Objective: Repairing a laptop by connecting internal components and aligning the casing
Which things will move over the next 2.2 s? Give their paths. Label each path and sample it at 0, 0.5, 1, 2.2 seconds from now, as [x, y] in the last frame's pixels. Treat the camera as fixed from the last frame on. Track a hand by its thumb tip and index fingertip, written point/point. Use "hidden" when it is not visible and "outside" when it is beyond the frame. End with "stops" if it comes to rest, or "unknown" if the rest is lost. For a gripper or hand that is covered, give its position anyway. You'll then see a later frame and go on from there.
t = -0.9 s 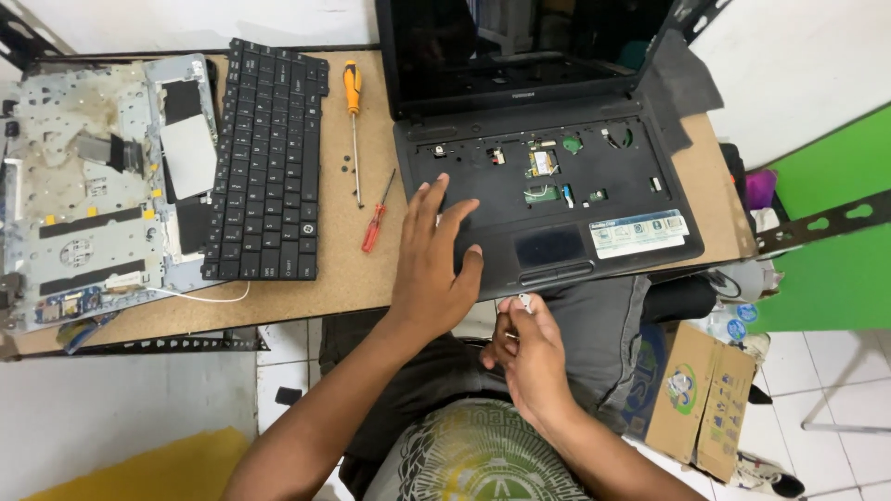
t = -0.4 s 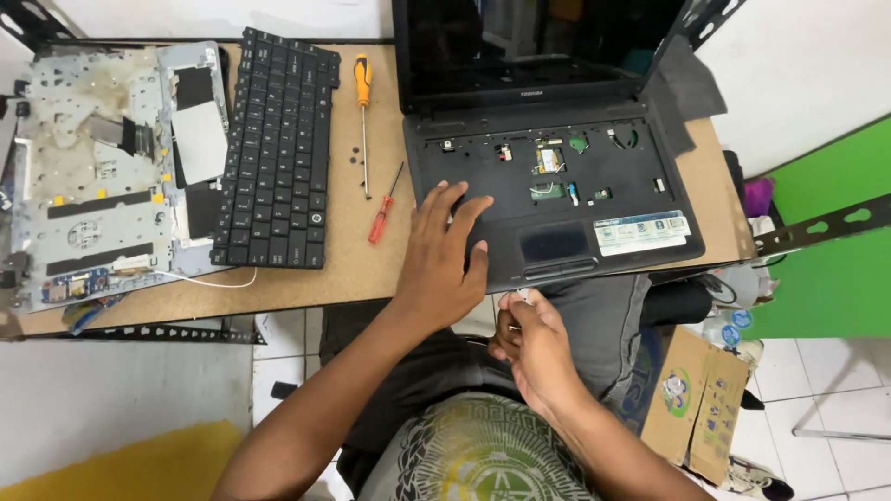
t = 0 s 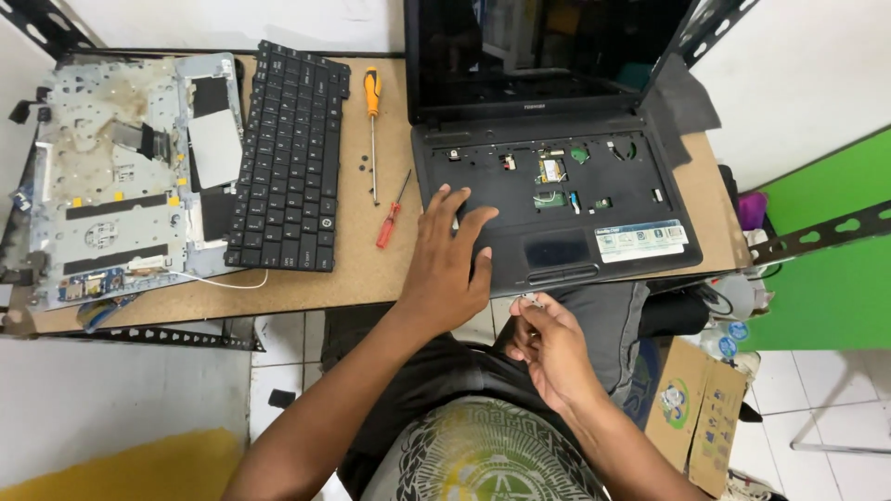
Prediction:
left hand: [484, 253]/[495, 212] [485, 256]/[499, 217] [485, 257]/[496, 232] [478, 256]/[489, 244]

